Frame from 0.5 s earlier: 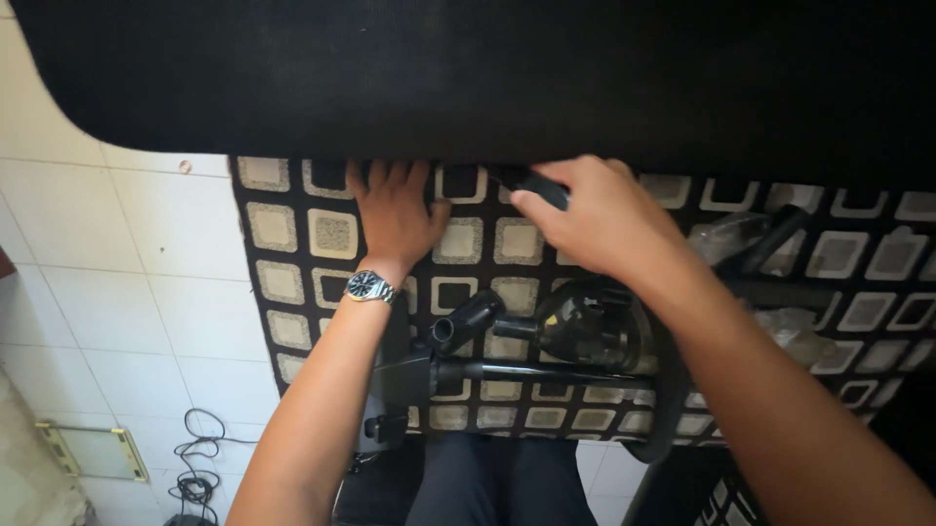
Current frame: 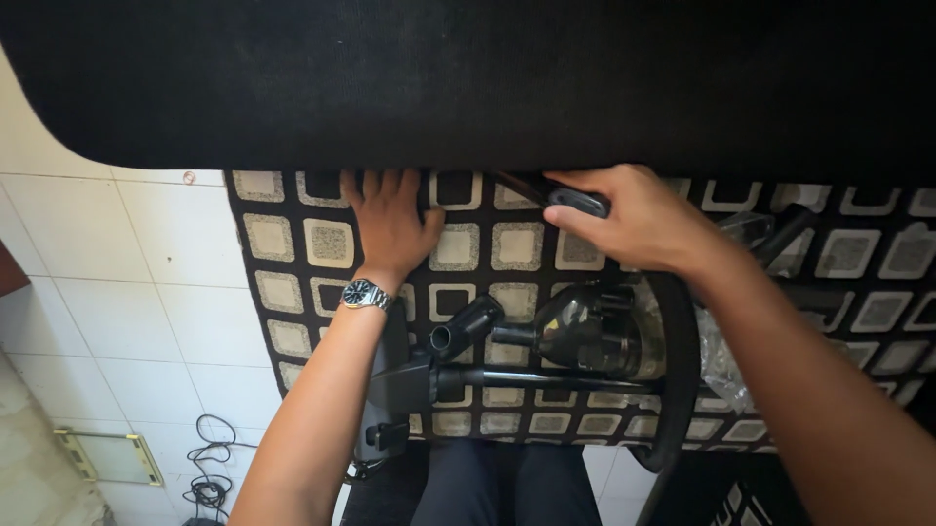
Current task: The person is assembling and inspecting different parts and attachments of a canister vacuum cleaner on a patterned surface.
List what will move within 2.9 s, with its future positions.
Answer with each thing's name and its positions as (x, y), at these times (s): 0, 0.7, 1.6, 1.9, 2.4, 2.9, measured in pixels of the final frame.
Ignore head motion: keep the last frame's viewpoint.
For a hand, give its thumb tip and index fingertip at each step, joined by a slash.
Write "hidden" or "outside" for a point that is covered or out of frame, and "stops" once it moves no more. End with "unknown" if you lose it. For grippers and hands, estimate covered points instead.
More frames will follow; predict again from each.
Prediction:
black vacuum hose with handle and crevice nozzle: (567, 197) (577, 205) (596, 227) (598, 224) (495, 201) (480, 224)
left hand: (434, 210)/(416, 167) (434, 187)/(408, 151) (427, 203)/(401, 157) (414, 229)/(373, 146) (428, 223)/(382, 176) (427, 221)/(386, 178)
right hand: (552, 214)/(557, 177) (555, 219)/(566, 180) (575, 241)/(592, 192) (581, 254)/(598, 203) (471, 217)/(496, 182) (462, 242)/(491, 202)

